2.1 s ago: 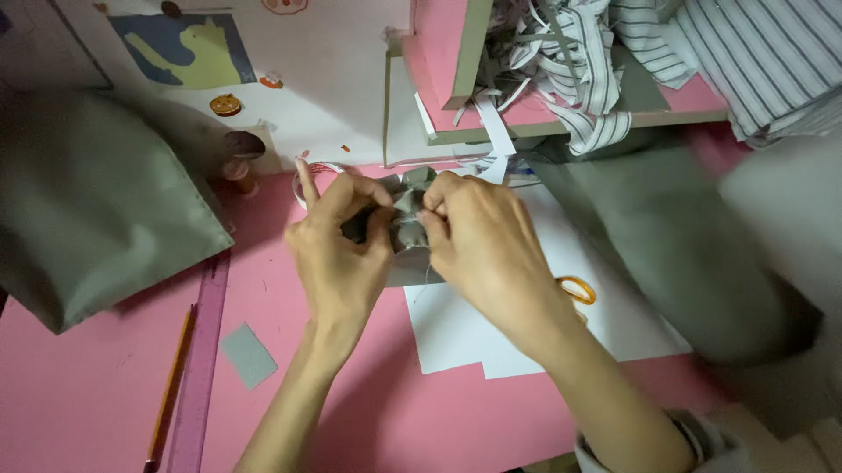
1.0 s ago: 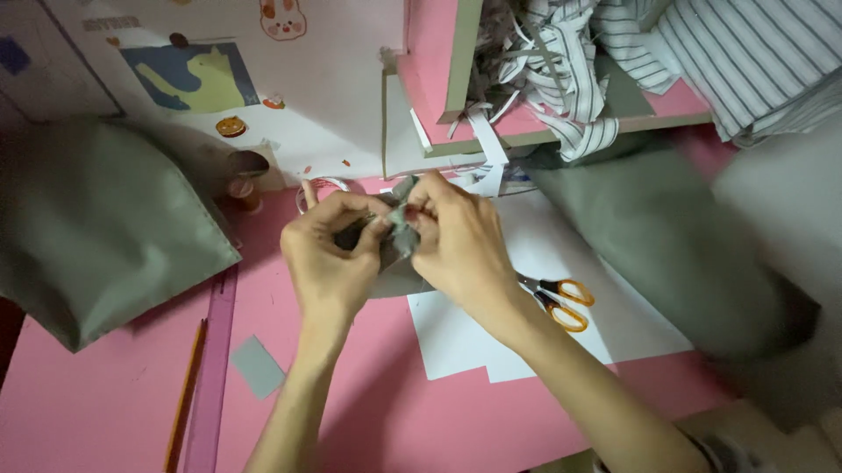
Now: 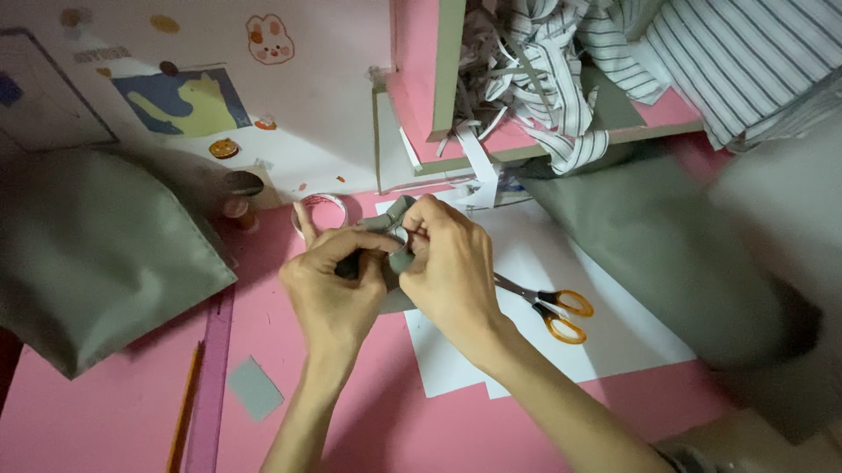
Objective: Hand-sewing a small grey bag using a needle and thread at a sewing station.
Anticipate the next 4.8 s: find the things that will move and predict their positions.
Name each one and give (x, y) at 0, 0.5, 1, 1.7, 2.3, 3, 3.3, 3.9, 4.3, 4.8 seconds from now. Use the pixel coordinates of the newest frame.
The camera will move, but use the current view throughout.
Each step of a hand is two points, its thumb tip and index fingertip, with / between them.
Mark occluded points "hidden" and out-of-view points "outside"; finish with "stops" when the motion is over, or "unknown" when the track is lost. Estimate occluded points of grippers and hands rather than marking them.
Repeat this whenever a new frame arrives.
sewing needle with white thread: (407, 240) (402, 250) (404, 252) (404, 248) (403, 246) (403, 246) (400, 242) (395, 239) (392, 237) (380, 218)
left hand: (381, 251)/(401, 245) (384, 236)/(376, 215) (382, 235)/(382, 228) (382, 235)/(381, 226) (387, 232)/(381, 225) (383, 236)/(381, 232) (383, 238)/(377, 228) (385, 238)/(383, 229) (382, 238)/(379, 228) (376, 242)/(378, 232)
right hand: (418, 237)/(411, 236) (415, 250)/(412, 252) (421, 254)/(415, 254) (418, 249)/(417, 255) (420, 248)/(418, 252) (418, 248)/(416, 256) (413, 242)/(411, 243) (409, 243)/(419, 252) (405, 242)/(407, 243) (390, 227)/(384, 220)

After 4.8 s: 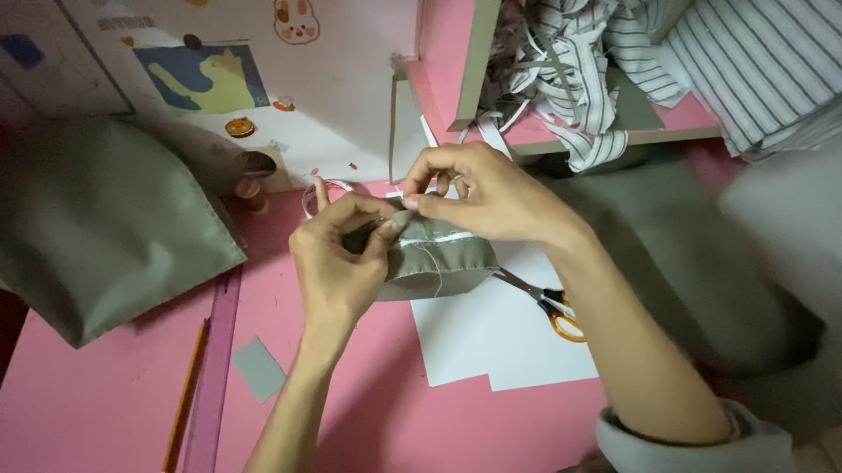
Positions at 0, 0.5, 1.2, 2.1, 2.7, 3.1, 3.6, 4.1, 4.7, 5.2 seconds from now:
sewing needle with white thread: (403, 201) (399, 202) (400, 184) (460, 132) (533, 49) (465, 137) (410, 209) stops
left hand: (396, 225)/(400, 215) (398, 230)/(403, 216) (396, 223)/(374, 209) (397, 224)/(359, 212) (397, 223)/(367, 212) (385, 232)/(389, 232) (374, 266)/(400, 263) (367, 262)/(396, 261) (366, 261)/(390, 267) (387, 233)/(345, 250)
right hand: (413, 210)/(406, 202) (410, 209)/(416, 205) (408, 172)/(406, 174) (472, 61)/(482, 53) (533, 17)/(545, 19) (479, 145)/(473, 135) (438, 181)/(416, 207) (421, 184)/(415, 208) (421, 192)/(408, 211) (421, 194)/(407, 212)

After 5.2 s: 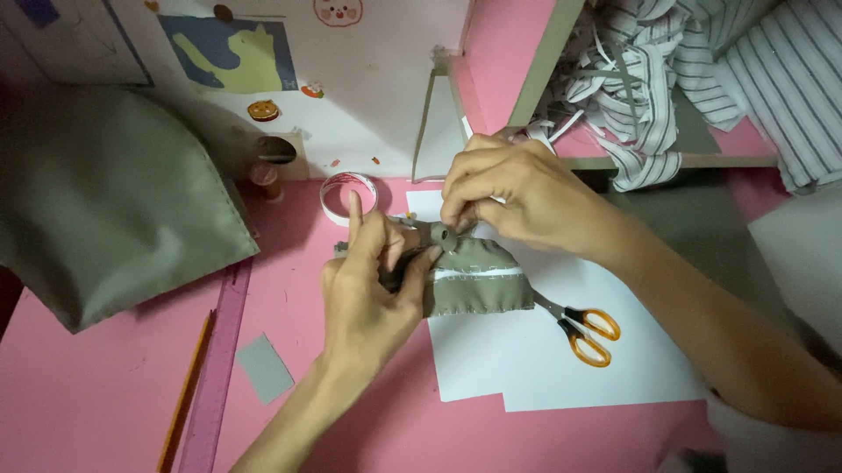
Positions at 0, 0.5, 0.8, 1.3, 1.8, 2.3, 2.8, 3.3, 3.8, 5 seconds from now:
small grey fabric bag: (459, 273) (460, 273) (458, 272) (460, 272) (460, 272) (462, 272) (448, 276) (427, 284) (424, 289) (433, 288)
sewing needle with white thread: (447, 229) (455, 223) (455, 223) (454, 228) (445, 221) (448, 221) (445, 247) hidden hidden (421, 250)
right hand: (466, 208)/(451, 227) (508, 199)/(468, 222) (510, 219)/(486, 230) (463, 213)/(458, 225) (494, 208)/(461, 225) (495, 207)/(465, 224) (469, 238)/(459, 251) (428, 270)/(441, 282) (429, 258)/(435, 268) (434, 253)/(438, 272)

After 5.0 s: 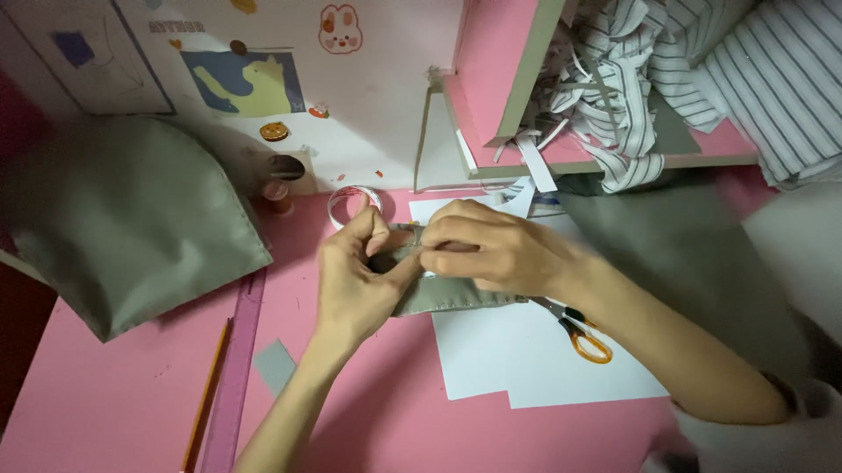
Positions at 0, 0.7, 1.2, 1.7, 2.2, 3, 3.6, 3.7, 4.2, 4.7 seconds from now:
small grey fabric bag: (432, 284) (417, 284) (449, 266) (451, 266) (437, 270) stops
sewing needle with white thread: (418, 248) (467, 276) (525, 308) (548, 321) (453, 257) (453, 250) (451, 250) (450, 250) (448, 246) (446, 241)
left hand: (428, 253)/(373, 261) (422, 246)/(372, 257) (427, 239)/(371, 256) (434, 238)/(417, 223) (435, 247)/(426, 223) (434, 249)/(424, 229) (432, 247)/(419, 231) (430, 247)/(420, 233) (430, 248)/(424, 247) (428, 242)/(426, 240)
right hand: (430, 251)/(435, 268) (414, 278)/(424, 287) (574, 277)/(565, 276) (588, 313)/(572, 320) (469, 269)/(466, 261) (468, 259)/(464, 262) (469, 260)/(465, 260) (469, 258)/(466, 258) (463, 252)/(461, 241) (451, 249)/(456, 255)

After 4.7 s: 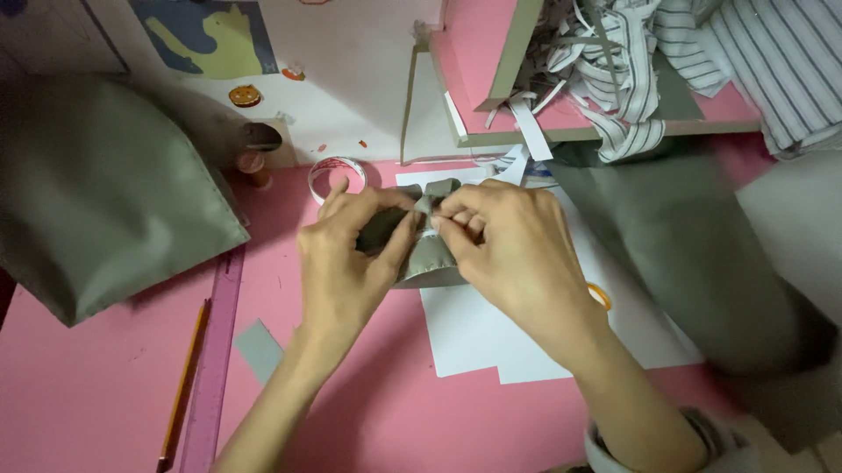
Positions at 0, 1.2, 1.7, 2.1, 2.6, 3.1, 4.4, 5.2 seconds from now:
left hand: (412, 216)/(410, 213) (420, 221)/(420, 214) (414, 223)/(418, 208) (425, 221)/(418, 211) (411, 236)/(411, 195) (409, 226)/(392, 216) (412, 225)/(402, 209) (420, 222)/(408, 198)
right hand: (437, 224)/(443, 230) (437, 202)/(432, 203) (463, 220)/(450, 218) (447, 219)/(441, 220) (449, 225)/(444, 226) (449, 231)/(449, 222) (445, 229)/(441, 230) (441, 229)/(437, 221)

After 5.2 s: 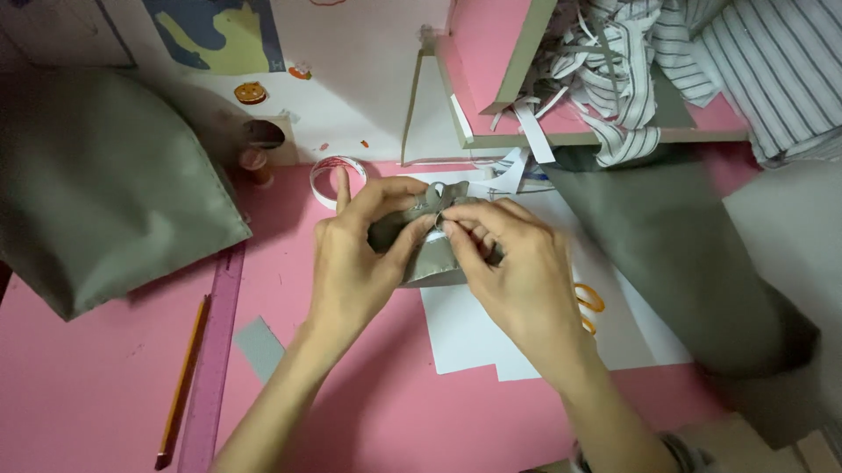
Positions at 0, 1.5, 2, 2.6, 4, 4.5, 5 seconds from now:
small grey fabric bag: (430, 246) (435, 237) (438, 252) (444, 248) (457, 249) (464, 247) (461, 263)
sewing needle with white thread: (439, 218) (443, 220) (447, 229) (449, 227) (447, 210) (447, 203) (430, 193)
left hand: (430, 220)/(418, 197) (427, 214)/(383, 206) (430, 224)/(389, 226) (434, 221)/(417, 214) (433, 230)/(390, 220) (435, 231)/(387, 213) (417, 246)/(389, 224)
right hand: (451, 227)/(446, 220) (455, 227)/(459, 228) (483, 253)/(472, 235) (460, 236)/(469, 243) (462, 205)/(469, 211) (454, 209)/(457, 208) (475, 203)/(482, 217)

